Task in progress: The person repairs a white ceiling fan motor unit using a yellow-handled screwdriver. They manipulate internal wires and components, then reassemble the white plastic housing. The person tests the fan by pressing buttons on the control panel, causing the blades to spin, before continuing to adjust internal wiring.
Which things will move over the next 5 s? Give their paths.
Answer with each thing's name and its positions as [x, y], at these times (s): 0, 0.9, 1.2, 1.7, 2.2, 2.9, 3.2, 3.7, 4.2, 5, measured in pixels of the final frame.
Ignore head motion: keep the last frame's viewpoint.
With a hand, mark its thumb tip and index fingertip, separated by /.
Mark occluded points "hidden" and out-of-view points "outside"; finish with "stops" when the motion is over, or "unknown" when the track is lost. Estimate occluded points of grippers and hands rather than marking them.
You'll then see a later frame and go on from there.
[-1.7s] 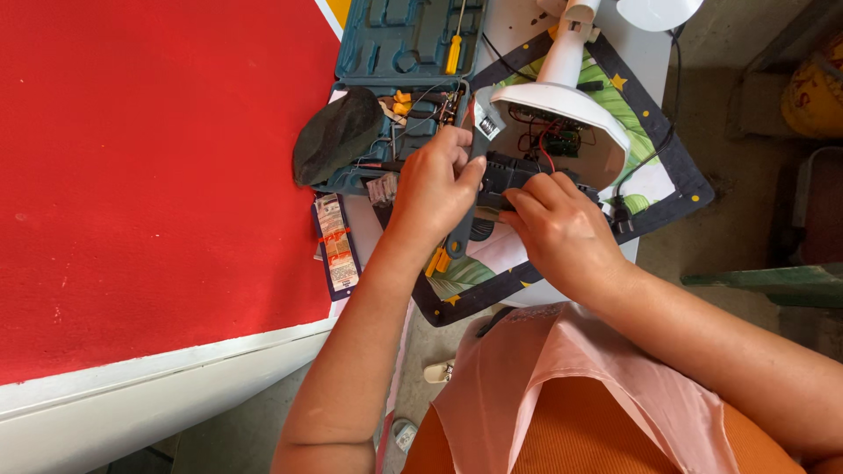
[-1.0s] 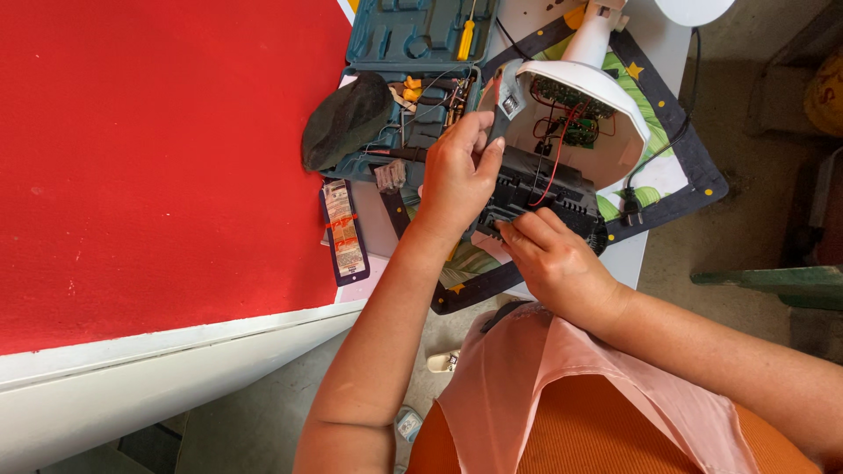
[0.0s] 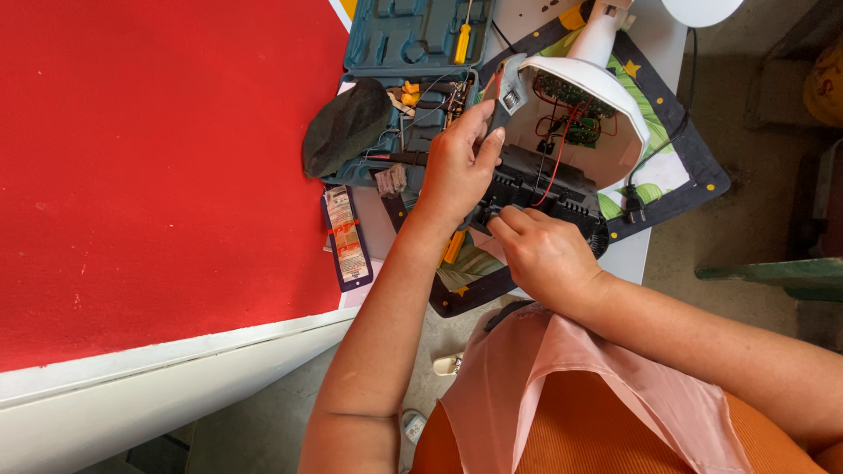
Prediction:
adjustable wrench: [498, 122] [458, 142] [417, 154] [385, 120] [384, 148] stops
large yellow-handled screwdriver: [465, 30] [465, 30] [465, 30] [465, 30] [458, 40] [464, 47] [455, 43] [450, 80] [480, 154] [480, 172]
black plastic fan base cover: [543, 198] [521, 189] [520, 187] [519, 178] [512, 178] [521, 178] [521, 176] [523, 172] [529, 190] [528, 181]
left hand: [504, 132]/[500, 105] [475, 158]/[471, 128] [422, 175]/[424, 162] [398, 137]/[386, 126] [453, 51]/[450, 50] [460, 69]/[455, 63] [455, 50]/[452, 72] [464, 116]/[461, 89] [498, 155]/[490, 148] [495, 157]/[479, 153]
right hand: [512, 247]/[504, 236] [513, 229]/[507, 218] [515, 227]/[509, 216] [514, 224]/[512, 207] [518, 191]/[520, 163] [549, 201]/[546, 140] [548, 201]/[542, 137] [548, 193]/[555, 119] [543, 201]/[566, 117] [554, 187]/[564, 117]

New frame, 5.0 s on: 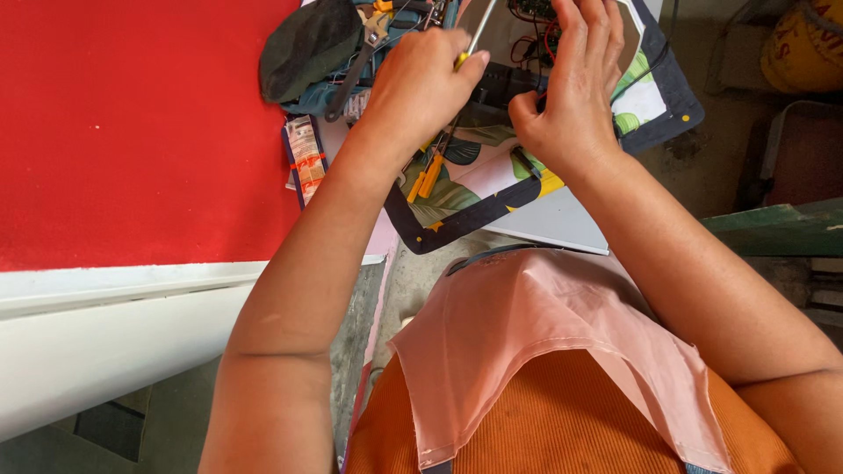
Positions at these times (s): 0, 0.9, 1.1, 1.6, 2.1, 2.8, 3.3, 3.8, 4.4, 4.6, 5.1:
large yellow-handled screwdriver: [465, 57] [439, 72] [414, 52] [437, 53] [466, 35] [475, 63] [483, 60] [479, 64] [462, 62] stops
black plastic fan base cover: [516, 90] [520, 92] [517, 88] [518, 80] [512, 83] [511, 95] [526, 94] [519, 92] [497, 104] stops
left hand: [482, 57]/[464, 57] [418, 71]/[442, 59] [438, 67]/[438, 58] [439, 72]/[432, 75] [465, 48]/[472, 43] [489, 15]/[503, 21] [490, 27]/[505, 31] [485, 38]/[480, 34] [412, 160]/[394, 153] [457, 172]/[439, 164] [411, 187]/[412, 173]
right hand: [544, 99]/[559, 5] [536, 97]/[557, 7] [535, 100]/[554, 1] [533, 102]/[546, 2] [530, 98]/[541, 10] [520, 114]/[503, 114] [506, 139]/[488, 135] [511, 130]/[500, 124] [630, 119]/[617, 119] [620, 120]/[608, 110] [645, 67]/[636, 51]

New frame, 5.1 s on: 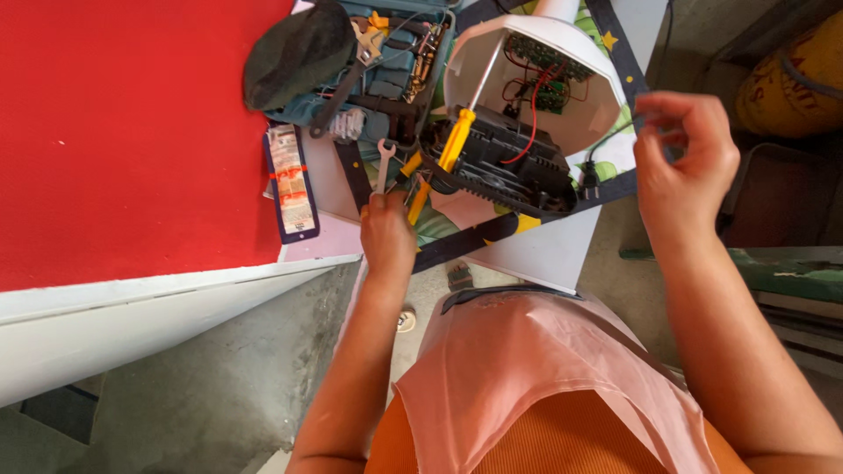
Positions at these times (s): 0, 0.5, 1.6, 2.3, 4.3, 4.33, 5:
small yellow-handled screwdriver: [408, 198] [380, 136] hidden hidden [473, 90] [471, 90] [528, 100]
white table fan: [555, 18] [571, 30] [574, 29] [570, 17] [581, 76] [582, 79] [565, 11]
left hand: [401, 209]/[404, 195] [381, 161]/[380, 145] [570, 121]/[557, 114] [573, 125]/[557, 122] [506, 67]/[485, 47] [504, 72]/[483, 51] [504, 120]/[507, 106]
right hand: [650, 131]/[643, 114] [614, 96]/[630, 58] [624, 91]/[621, 54] [627, 89]/[629, 52] [601, 37]/[611, 26] [600, 38]/[611, 25] [702, 74]/[697, 77]

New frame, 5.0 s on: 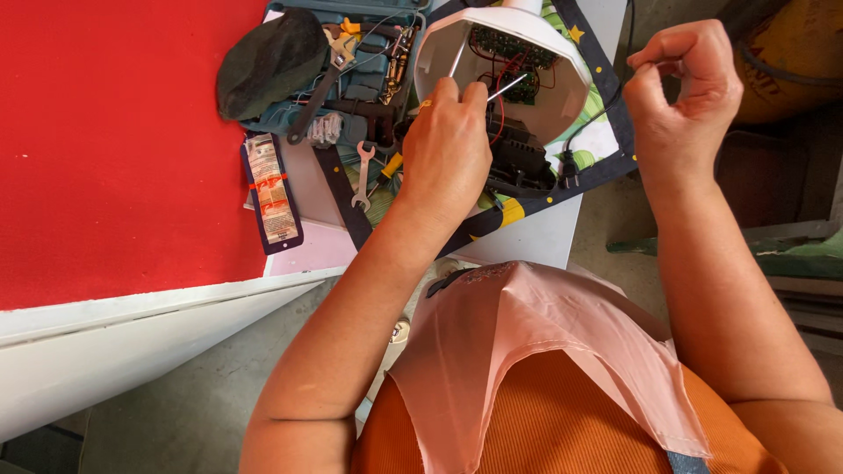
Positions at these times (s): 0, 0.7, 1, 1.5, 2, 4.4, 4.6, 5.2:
small yellow-handled screwdriver: [490, 97] [521, 81] [526, 104] [528, 104] [533, 100] [468, 48] [467, 52] [509, 99]
white table fan: [520, 16] [536, 13] [538, 13] [536, 15] [534, 20] hidden hidden [514, 27]
left hand: [472, 121]/[474, 108] [524, 109]/[514, 106] [528, 110]/[516, 109] [529, 110]/[517, 109] [536, 109]/[521, 104] [467, 77]/[461, 33] [474, 77]/[457, 47] [529, 113]/[518, 106]
right hand: [650, 69]/[646, 71] [571, 72]/[576, 40] [579, 71]/[576, 43] [581, 72]/[579, 42] [572, 72]/[579, 44] unknown

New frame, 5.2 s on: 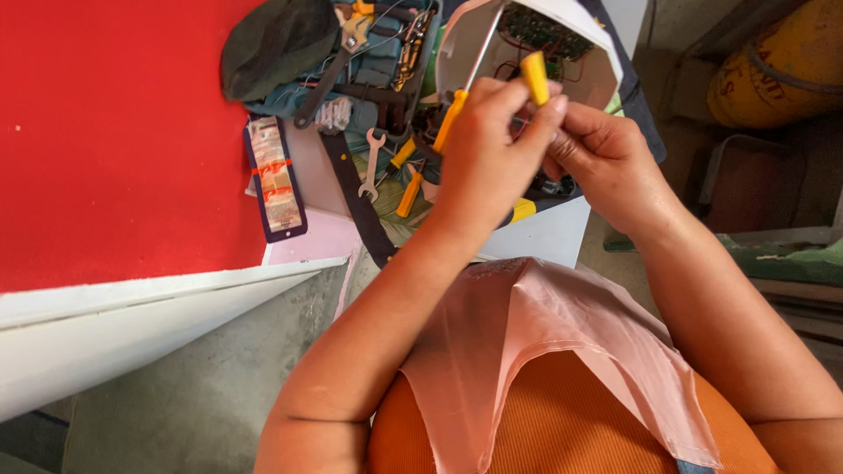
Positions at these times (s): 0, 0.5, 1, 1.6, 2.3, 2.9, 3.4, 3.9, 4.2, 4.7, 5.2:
small yellow-handled screwdriver: [539, 90] hidden hidden hidden hidden hidden hidden [504, 100] [502, 96] [504, 106] [503, 111]
white table fan: [553, 13] [553, 13] outside outside outside outside outside stops
left hand: [561, 105]/[548, 97] [514, 153]/[515, 143] [514, 99]/[503, 89] [513, 106]/[506, 104] [519, 109]/[514, 112] [519, 100]/[511, 94] [518, 74]/[519, 68] [467, 72]/[475, 41] [492, 92]/[493, 92] [498, 106]/[510, 82] [508, 105]/[509, 81]
right hand: [545, 133]/[531, 129] [554, 134]/[553, 110] [568, 33]/outside [571, 33]/outside [573, 31]/outside [580, 50]/[582, 20] [529, 83]/[525, 83] [510, 85]/[507, 94] [509, 80]/[507, 88] [517, 76]/[515, 83] [512, 71]/[517, 83]

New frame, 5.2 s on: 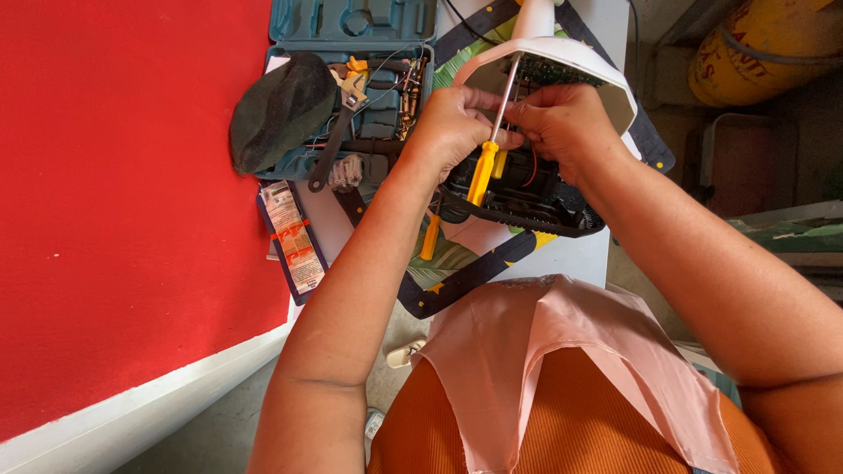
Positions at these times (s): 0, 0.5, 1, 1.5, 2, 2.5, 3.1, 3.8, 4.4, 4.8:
left hand: [508, 140]/[505, 113] [512, 135]/[506, 111] [518, 132]/[501, 109] [513, 133]/[511, 141] [511, 135]/[507, 134] [513, 134]/[506, 136] [523, 138]/[500, 141] [512, 138]/[515, 139] [525, 138]/[502, 134] [520, 134]/[512, 139]
right hand: [508, 107]/[514, 116] [513, 104]/[511, 113] [513, 99]/[514, 111] [514, 99]/[514, 110] [542, 98]/[538, 96] [550, 107]/[545, 105] [515, 104]/[517, 113] [516, 101]/[510, 110] stops

